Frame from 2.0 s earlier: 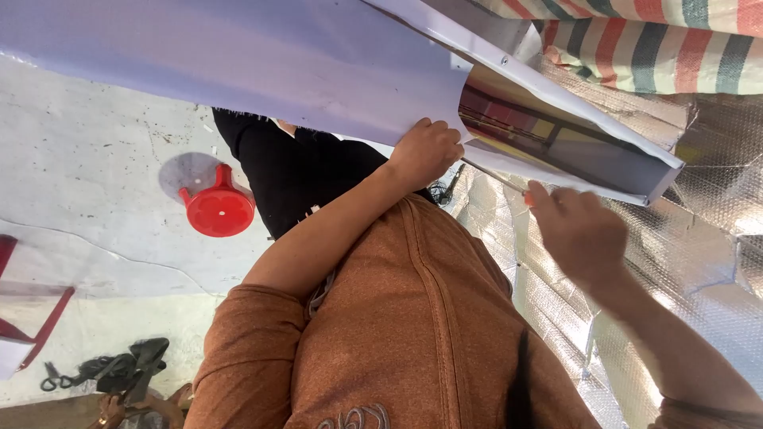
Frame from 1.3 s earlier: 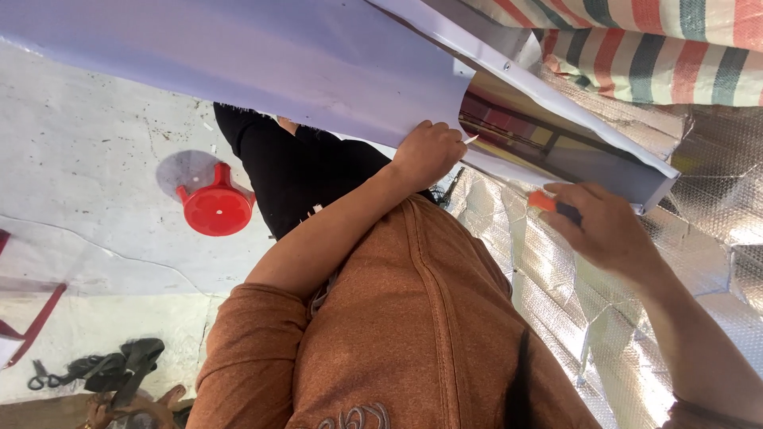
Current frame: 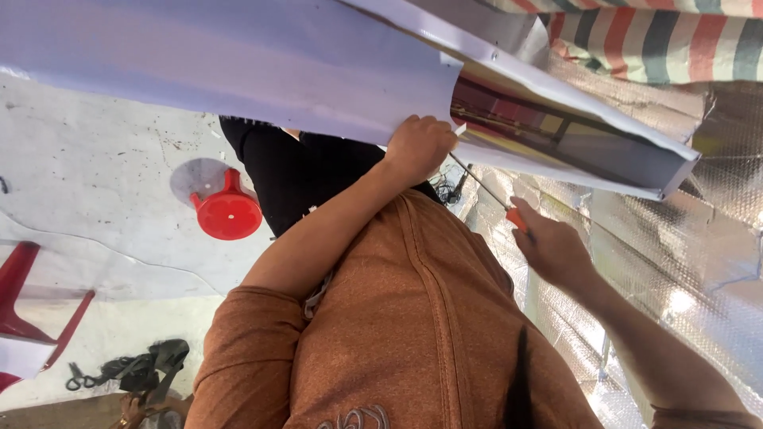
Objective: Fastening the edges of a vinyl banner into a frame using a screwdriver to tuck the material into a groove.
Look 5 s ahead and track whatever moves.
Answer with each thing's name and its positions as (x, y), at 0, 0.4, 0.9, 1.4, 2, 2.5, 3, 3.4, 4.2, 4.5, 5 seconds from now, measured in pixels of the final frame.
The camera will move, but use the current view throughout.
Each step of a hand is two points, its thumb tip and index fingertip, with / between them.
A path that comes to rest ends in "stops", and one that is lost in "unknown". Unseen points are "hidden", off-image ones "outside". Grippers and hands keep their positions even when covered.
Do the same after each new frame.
screwdriver with orange and blue handle: (508, 211) (489, 221) (503, 217) (499, 214) (491, 224) (472, 229) (469, 227) (468, 225) (451, 227) (455, 220) (442, 230)
white vinyl banner sheet: (221, 62) (221, 54) (222, 50) (216, 54) (214, 54) (190, 56) (189, 51) (186, 48) (182, 34) (182, 43) (180, 40)
left hand: (433, 149)/(439, 153) (431, 151)/(439, 154) (430, 154)/(436, 152) (431, 154)/(438, 152) (430, 156)/(439, 155) (421, 160)/(435, 160) (421, 169)/(437, 161) (419, 162)/(438, 159) (419, 152)/(439, 150) (412, 159)/(429, 158) (412, 159)/(429, 157)
right hand: (515, 238)/(511, 200) (497, 238)/(485, 232) (507, 235)/(508, 210) (505, 232)/(502, 211) (491, 243)/(494, 222) (471, 248)/(477, 229) (468, 244)/(473, 225) (473, 240)/(471, 224) (447, 248)/(462, 218) (453, 245)/(456, 216) (442, 250)/(451, 219)

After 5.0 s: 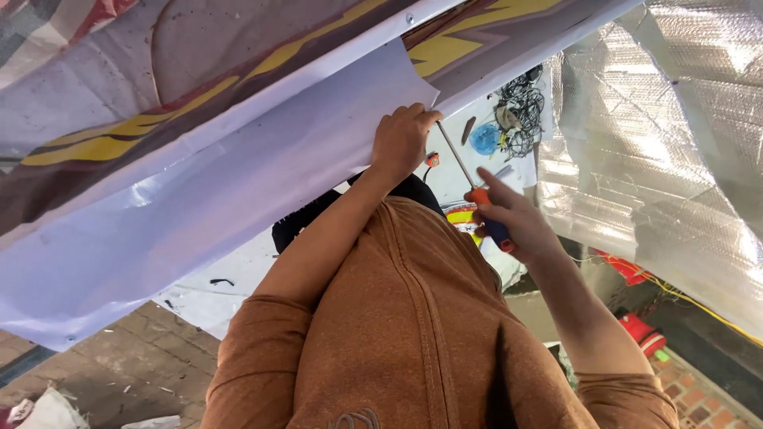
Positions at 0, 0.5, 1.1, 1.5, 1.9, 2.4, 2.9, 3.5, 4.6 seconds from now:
screwdriver with orange and blue handle: (475, 188) (475, 170) (470, 169) (459, 194) (475, 186) (472, 167) (479, 185) stops
right hand: (480, 209)/(481, 169) (492, 209)/(478, 169) (484, 205)/(470, 165) (458, 217)/(459, 178) (480, 192)/(465, 170) (487, 211)/(475, 167) (481, 205)/(477, 174) (479, 200)/(474, 163) (473, 196)/(469, 164)

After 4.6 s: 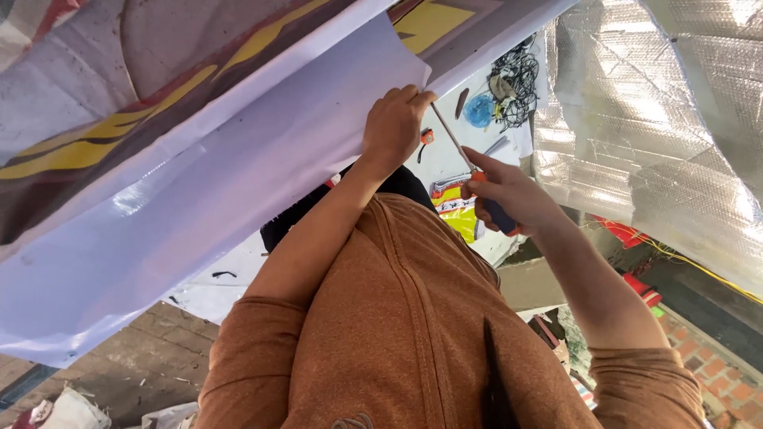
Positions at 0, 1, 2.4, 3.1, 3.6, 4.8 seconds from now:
screwdriver with orange and blue handle: (473, 170) (471, 169) (491, 208) (460, 179) stops
right hand: (471, 186)/(465, 151) (461, 185)/(458, 140) (482, 219)/(486, 178) (460, 208)/(464, 175) stops

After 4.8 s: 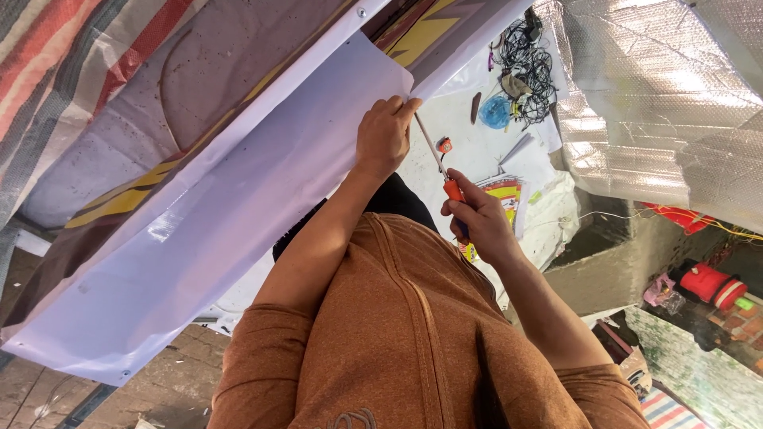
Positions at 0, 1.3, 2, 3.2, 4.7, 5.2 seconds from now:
screwdriver with orange and blue handle: (447, 178) (457, 166) (452, 177) (464, 169) (525, 40) (512, 63)
white vinyl banner sheet: (229, 212) (230, 215) (233, 211) (226, 207) (168, 249) (168, 249)
left hand: (406, 121)/(417, 105) (402, 120)/(415, 103) (404, 120)/(416, 108) (401, 122)/(415, 102) (407, 121)/(397, 124) (408, 117)/(401, 122)
right hand: (453, 204)/(449, 172) (472, 197)/(456, 171) (447, 212)/(454, 160) (467, 194)/(467, 153) (538, 75)/(534, 34) (527, 86)/(513, 54)

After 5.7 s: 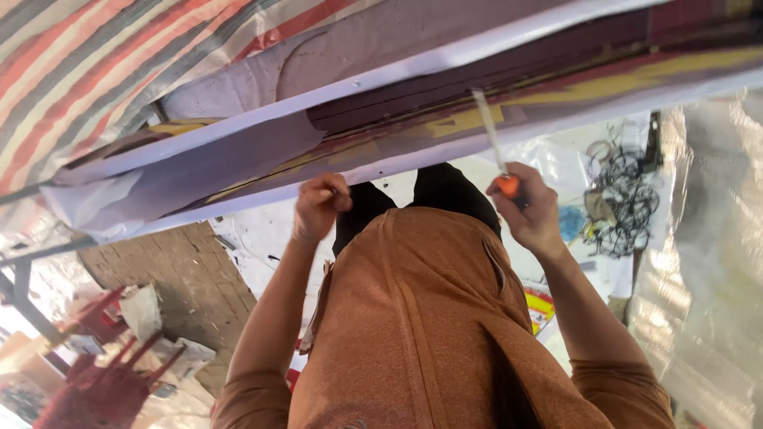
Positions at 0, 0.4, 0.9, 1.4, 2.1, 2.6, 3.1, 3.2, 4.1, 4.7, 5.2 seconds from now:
screwdriver with orange and blue handle: (502, 164) (506, 161) (411, 197) (381, 222) (371, 221) (337, 170) (304, 177) (324, 174) (369, 115) (374, 83) (388, 133)
white vinyl banner sheet: (191, 170) (191, 170) (178, 193) (161, 191) (173, 189) (188, 200) (192, 192) (182, 190) (217, 179) (220, 168) (219, 169)
left hand: (328, 193)/(344, 194) (310, 190)/(312, 180) (216, 179)/(212, 174) (214, 187)/(222, 179) (203, 181)/(210, 184) (181, 237)/(196, 236) (271, 212)/(269, 209) (274, 204)/(282, 201) (319, 205)/(334, 194) (363, 175)/(376, 164) (371, 173)/(375, 180)
right hand: (494, 195)/(503, 168) (481, 173)/(487, 171) (387, 196)/(395, 210) (362, 219)/(360, 212) (353, 223)/(344, 215) (320, 161)/(327, 143) (292, 189)/(292, 173) (309, 183)/(309, 168) (357, 137)/(382, 133) (366, 110)/(379, 99) (383, 152)/(395, 145)

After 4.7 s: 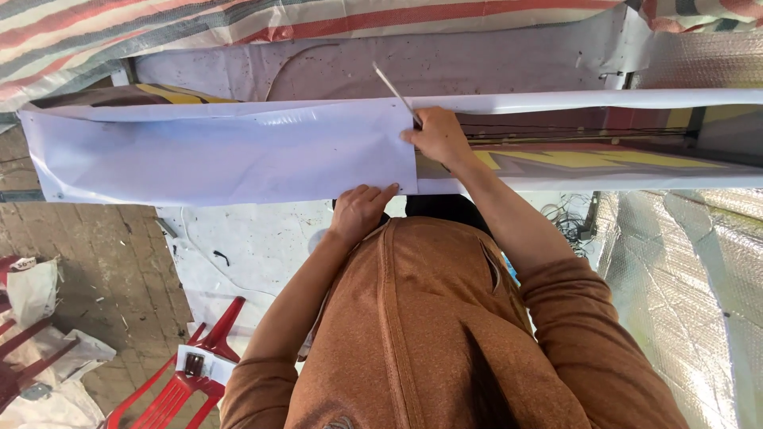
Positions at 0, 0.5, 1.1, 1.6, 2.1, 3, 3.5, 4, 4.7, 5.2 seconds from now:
screwdriver with orange and blue handle: (412, 113) (413, 160) (411, 172) stops
left hand: (382, 194)/(397, 187) (390, 194)/(390, 201) (388, 196)/(392, 205) (382, 199)/(388, 190) (314, 196)/(306, 179) (368, 215)/(369, 205) (375, 217)/(376, 209) (374, 208)/(377, 203) (381, 209)/(380, 201) (394, 199)/(391, 190)
right hand: (401, 135)/(411, 128) (407, 177)/(416, 173) (405, 190)/(419, 184) (407, 181)/(430, 183) (402, 179)/(430, 184) (403, 186)/(431, 186) (406, 183)/(430, 183) (407, 182)/(427, 183) (408, 189)/(425, 187) (410, 188)/(422, 182)

